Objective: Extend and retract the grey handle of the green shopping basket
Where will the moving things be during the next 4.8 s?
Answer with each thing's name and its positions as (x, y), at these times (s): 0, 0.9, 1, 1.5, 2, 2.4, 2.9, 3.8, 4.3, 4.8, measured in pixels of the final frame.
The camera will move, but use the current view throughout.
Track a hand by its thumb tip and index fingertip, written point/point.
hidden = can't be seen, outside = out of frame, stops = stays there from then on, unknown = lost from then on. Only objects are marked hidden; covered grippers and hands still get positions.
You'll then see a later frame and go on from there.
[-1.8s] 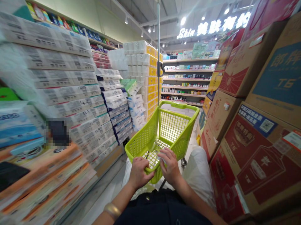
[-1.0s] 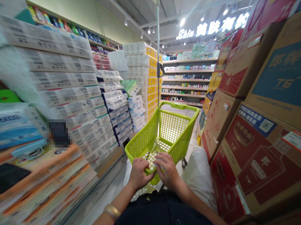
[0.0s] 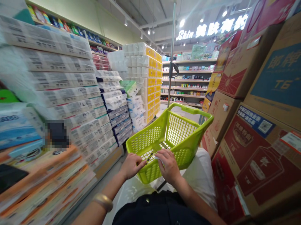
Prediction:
small white wipe: (158, 156) (163, 150) (167, 148) (168, 148) (168, 148) (165, 150) (167, 150) (162, 153) (164, 151) (164, 151)
left hand: (147, 161)/(139, 169) (153, 165)/(152, 164) (153, 165)/(151, 165) stops
right hand: (160, 159)/(154, 156) (164, 156)/(158, 152) (169, 152)/(163, 147) (170, 153)/(164, 148) (170, 153)/(164, 148) (167, 157)/(160, 152) (168, 155)/(162, 151) (163, 157)/(157, 154) stops

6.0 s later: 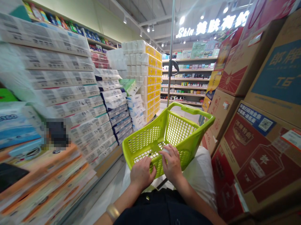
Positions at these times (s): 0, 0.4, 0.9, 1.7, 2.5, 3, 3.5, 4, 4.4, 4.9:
small white wipe: (164, 149) (166, 149) (164, 150) (160, 153) (157, 156) stops
right hand: (165, 156)/(159, 153) (167, 154)/(161, 151) (165, 156)/(159, 152) (162, 158)/(155, 155) (159, 161)/(153, 157) (156, 163)/(151, 159) (158, 162)/(152, 158) (157, 163)/(151, 159) (160, 161)/(154, 158) (158, 163)/(153, 159)

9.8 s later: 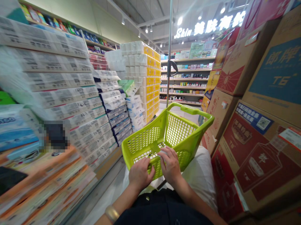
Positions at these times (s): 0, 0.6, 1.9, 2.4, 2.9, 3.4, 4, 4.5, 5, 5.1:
small white wipe: (161, 153) (168, 147) (167, 147) (170, 143) (183, 138) (180, 139) (178, 141) (179, 140) (178, 141) (170, 145)
left hand: (152, 166)/(150, 166) (144, 160)/(141, 163) (153, 160)/(153, 157) (152, 154)/(151, 151) (158, 161)/(159, 149) stops
right hand: (163, 157)/(157, 154) (169, 152)/(163, 148) (168, 151)/(162, 148) (171, 147)/(165, 143) (182, 142)/(177, 139) (179, 143)/(175, 140) (177, 145)/(173, 141) (178, 146)/(173, 141) (178, 146)/(172, 142) (171, 149)/(165, 146)

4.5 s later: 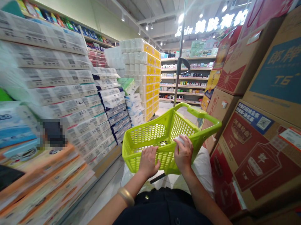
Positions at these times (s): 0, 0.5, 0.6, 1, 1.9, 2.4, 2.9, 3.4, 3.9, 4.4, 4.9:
small white wipe: (179, 139) (178, 140) (169, 144) (180, 139) (176, 142) (174, 142) (172, 143) (173, 142) (173, 142) (171, 144) (167, 146)
right hand: (178, 145)/(173, 141) (177, 145)/(172, 141) (171, 149)/(164, 145) (180, 145)/(174, 140) (176, 146)/(170, 142) (175, 147)/(168, 144) (173, 148)/(167, 145) (174, 147)/(168, 145) (174, 147)/(168, 144) (173, 149)/(166, 147) (170, 152)/(162, 149)

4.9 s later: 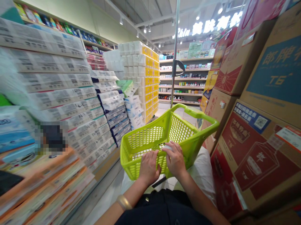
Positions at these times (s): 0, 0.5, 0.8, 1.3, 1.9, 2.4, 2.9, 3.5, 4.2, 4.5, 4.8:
small white wipe: (166, 147) (164, 148) (176, 143) (176, 143) (175, 143) (174, 143) (171, 144) (171, 144) (185, 134) (177, 137) (188, 132)
left hand: (157, 165)/(159, 152) (158, 165)/(160, 152) (157, 165)/(160, 152) (158, 166)/(159, 152) (158, 165)/(159, 152) (158, 165)/(159, 152) (158, 166)/(159, 152) (156, 165)/(158, 151) (152, 157)/(154, 148) (151, 155)/(153, 147) (151, 154)/(153, 147)
right hand: (169, 153)/(161, 150) (168, 155)/(160, 151) (177, 149)/(170, 145) (178, 149)/(170, 145) (177, 149)/(169, 145) (176, 149)/(169, 145) (174, 150)/(166, 147) (175, 149)/(167, 146) (186, 140)/(179, 138) (180, 142)/(173, 140) (189, 139)/(183, 135)

